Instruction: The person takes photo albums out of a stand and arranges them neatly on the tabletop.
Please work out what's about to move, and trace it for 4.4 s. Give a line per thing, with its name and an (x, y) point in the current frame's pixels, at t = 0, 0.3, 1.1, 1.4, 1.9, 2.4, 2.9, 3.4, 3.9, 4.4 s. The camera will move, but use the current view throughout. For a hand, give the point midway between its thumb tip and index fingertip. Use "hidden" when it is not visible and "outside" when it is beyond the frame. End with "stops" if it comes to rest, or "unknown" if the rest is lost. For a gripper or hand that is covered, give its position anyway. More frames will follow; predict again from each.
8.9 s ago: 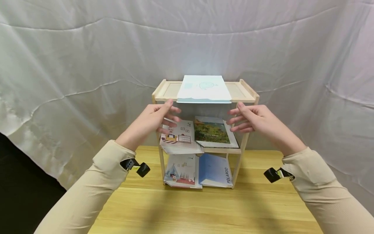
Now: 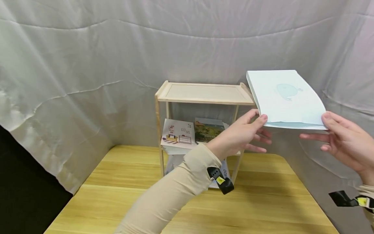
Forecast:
light blue photo album: (285, 98) (292, 102) (291, 126) (286, 134) (278, 148) (273, 154) (267, 164) (261, 174) (259, 174) (258, 174)
left hand: (268, 119) (277, 124) (278, 143) (274, 149) (267, 160) (260, 166) (255, 172) (251, 181) (249, 184) (248, 188)
right hand: (317, 117) (328, 121) unknown

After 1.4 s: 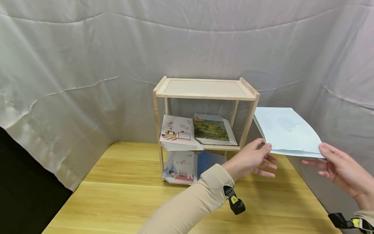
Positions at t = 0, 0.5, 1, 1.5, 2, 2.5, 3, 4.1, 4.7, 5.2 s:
light blue photo album: (286, 130) (278, 144) (273, 150) (267, 160) (261, 170) (259, 170) (257, 170) (253, 169) stops
left hand: (274, 145) (266, 157) (260, 162) (254, 168) (250, 177) (248, 180) (248, 184) (250, 186) (247, 186) (244, 186)
right hand: (316, 148) (305, 158) (293, 162) (288, 171) (277, 178) (276, 182) (274, 187) (270, 187) (269, 188) (266, 186)

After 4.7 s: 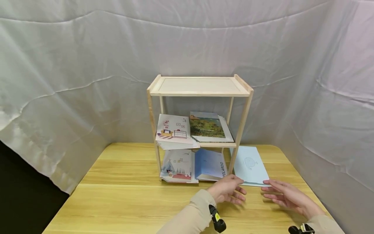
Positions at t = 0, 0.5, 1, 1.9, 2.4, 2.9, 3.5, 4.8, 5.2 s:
left hand: (244, 182) (242, 183) (236, 181) (224, 177) (218, 175) (208, 169) (197, 168) (170, 153) (165, 147)
right hand: (266, 183) (263, 181) (256, 177) (248, 176) (240, 174) (233, 170) (225, 163) (207, 156) (202, 151)

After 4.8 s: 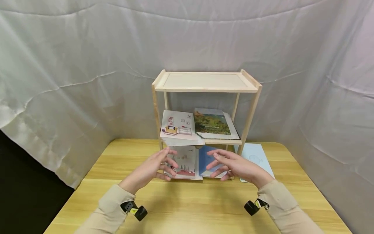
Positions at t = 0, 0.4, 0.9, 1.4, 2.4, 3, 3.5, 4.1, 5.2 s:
white album with armchair and dresser illustration: (179, 126) (179, 126) (179, 126) (179, 126) (179, 130) (180, 131) (180, 134) (182, 139) (182, 148)
left hand: (175, 150) (169, 144) (165, 142) (165, 139) (167, 145) (168, 145) (169, 148) (169, 154) (169, 169)
right hand: (212, 154) (207, 148) (204, 145) (202, 145) (204, 151) (199, 146) (198, 152) (199, 159) (200, 170)

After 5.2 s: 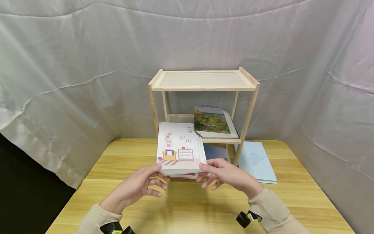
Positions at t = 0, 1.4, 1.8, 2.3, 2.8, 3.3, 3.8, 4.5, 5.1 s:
white album with armchair and dresser illustration: (181, 147) (180, 163) (181, 165) (180, 165) (190, 163) (199, 163) (208, 166) (222, 172) (242, 179)
left hand: (168, 168) (166, 191) (167, 194) (168, 197) (177, 194) (185, 192) (195, 192) (209, 200) (227, 205)
right hand: (199, 169) (198, 183) (198, 185) (199, 185) (207, 181) (215, 185) (224, 188) (239, 194) (259, 205)

